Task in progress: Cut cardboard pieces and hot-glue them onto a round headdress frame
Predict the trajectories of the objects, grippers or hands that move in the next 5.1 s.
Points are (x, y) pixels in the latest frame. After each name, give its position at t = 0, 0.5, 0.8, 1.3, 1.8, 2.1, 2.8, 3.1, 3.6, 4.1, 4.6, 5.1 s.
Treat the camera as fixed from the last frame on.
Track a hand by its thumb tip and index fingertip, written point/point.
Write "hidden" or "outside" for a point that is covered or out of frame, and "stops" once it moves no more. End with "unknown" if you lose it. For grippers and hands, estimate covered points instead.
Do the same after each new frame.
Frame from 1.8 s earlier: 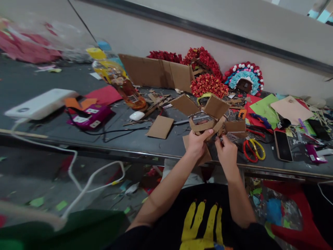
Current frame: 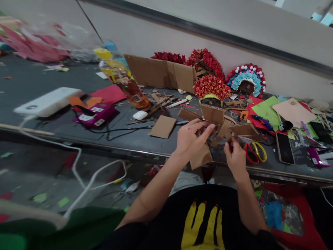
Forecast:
round cardboard headdress frame with square panels: (219, 126) (224, 127) (233, 124) (229, 130) (226, 140) (225, 137) (216, 124) stops
left hand: (213, 126)/(212, 127) (205, 123)/(205, 127) (184, 120)/(185, 129) (190, 124)/(192, 122) (191, 127)/(196, 125) (189, 128)/(196, 124) (213, 145)/(213, 151) (219, 152)/(220, 156) (220, 155)/(221, 164) (224, 159)/(226, 163) (225, 160)/(228, 158) (227, 158)/(229, 156)
right hand: (227, 144)/(227, 138) (230, 143)/(230, 139) (239, 140)/(239, 136) (243, 134)/(240, 125) (237, 140)/(232, 131) (239, 135)/(232, 129) (226, 143)/(223, 135) (223, 156)/(220, 145) (224, 162)/(223, 150) (228, 162)/(226, 158) (229, 159)/(227, 155) (231, 156)/(228, 154)

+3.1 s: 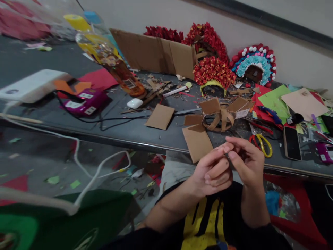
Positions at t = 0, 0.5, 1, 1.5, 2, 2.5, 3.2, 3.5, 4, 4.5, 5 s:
left hand: (223, 150)/(225, 154) (225, 154)/(226, 163) (229, 158)/(231, 162) (230, 158)/(233, 156) (232, 156)/(234, 152) (229, 144)/(230, 142) (222, 138)/(221, 139) (222, 139)/(222, 138) (221, 137)/(224, 136) (209, 121)/(207, 121) (192, 115)/(187, 108)
right hand: (227, 153)/(224, 140) (229, 161)/(228, 146) (234, 161)/(231, 157) (234, 156)/(232, 152) (237, 153)/(233, 151) (239, 143)/(236, 143) (226, 137)/(224, 139) (226, 138)/(223, 140) (227, 139)/(223, 137) (230, 139)/(227, 138) (230, 139)/(226, 139)

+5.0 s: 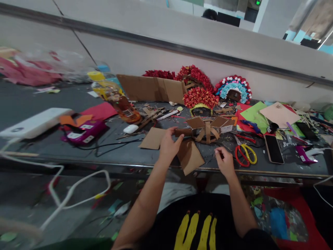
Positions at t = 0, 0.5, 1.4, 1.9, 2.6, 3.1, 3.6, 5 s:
large cardboard rectangle printed ROHS: (190, 156) (190, 156) (192, 161) (196, 124) (200, 106) (199, 108) (200, 110) (219, 114)
left hand: (182, 135)/(177, 129) (177, 130)/(175, 127) (191, 160)/(181, 149) (189, 123)/(190, 119) (190, 103)/(190, 99) (198, 118)/(197, 111) (201, 119)/(198, 121) (203, 119)/(205, 112)
right hand: (217, 151)/(214, 152) (216, 151)/(214, 152) (201, 165)/(203, 155) (217, 130)/(216, 129) (214, 109)/(215, 108) (214, 111)/(214, 110) (206, 123)/(210, 115) (225, 118)/(226, 114)

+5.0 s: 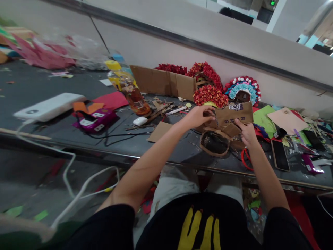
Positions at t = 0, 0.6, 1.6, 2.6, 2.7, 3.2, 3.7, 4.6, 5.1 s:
left hand: (214, 119)/(215, 112) (215, 121)/(216, 108) (216, 120)/(216, 116) (216, 119)/(216, 117) (215, 120)/(216, 117) (216, 119)/(218, 116) (216, 120)/(216, 116) (216, 120)/(216, 118) (216, 121)/(216, 119)
right hand: (236, 120)/(236, 115) (240, 119)/(237, 116) (239, 122)/(239, 119) (238, 118)/(237, 116) (238, 118)/(237, 116) (243, 119)/(242, 117) (239, 122)/(238, 119) (239, 125)/(238, 122) (244, 124)/(239, 128)

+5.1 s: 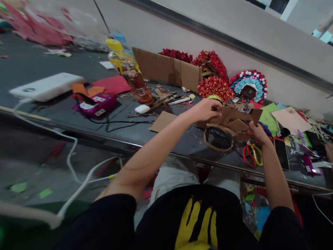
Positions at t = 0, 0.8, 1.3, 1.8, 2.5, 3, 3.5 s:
round cardboard headdress frame with square panels: (220, 132) (221, 131) (220, 133) (220, 133) (221, 133) (223, 129) (233, 104)
large cardboard rectangle printed ROHS: (242, 117) (249, 106) (233, 101) (230, 105) (232, 110) (232, 116) (220, 141)
left hand: (221, 115)/(221, 114) (222, 115)/(223, 112) (221, 104)/(220, 98) (218, 104)/(218, 99) (221, 113)/(221, 108) (219, 118)/(221, 116) (213, 127)/(221, 130)
right hand: (249, 121)/(243, 124) (257, 113)/(255, 110) (242, 123)/(241, 108) (237, 123)/(241, 109) (237, 123)/(240, 119) (237, 126)/(236, 121) (235, 135)/(231, 134)

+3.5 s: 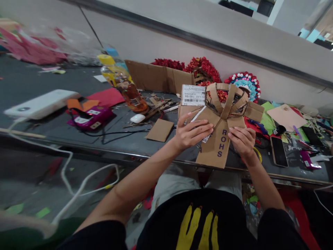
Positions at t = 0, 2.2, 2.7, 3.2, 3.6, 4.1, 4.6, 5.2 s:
round cardboard headdress frame with square panels: (225, 106) (220, 136) (208, 126) (203, 131) (201, 134) (202, 131) (202, 133) (203, 134)
large cardboard rectangle printed ROHS: (216, 144) (188, 117) (183, 71) (180, 103) stops
small cardboard square: (160, 130) (160, 130) (160, 130) (160, 132) (204, 110) (202, 100) (203, 113) (206, 117)
left hand: (207, 130)/(214, 132) (217, 118)/(208, 114) (182, 84)/(184, 82) (164, 131)/(159, 123) (203, 107)/(199, 103) (201, 98)/(200, 99) (203, 121)/(205, 114) (199, 126)/(202, 120)
right hand: (230, 136)/(226, 136) (211, 103)/(210, 95) (220, 111)/(221, 108) (220, 122)/(222, 120) (220, 126)/(220, 125) (220, 121)/(220, 121) (221, 121)/(221, 120) (252, 139)/(251, 138)

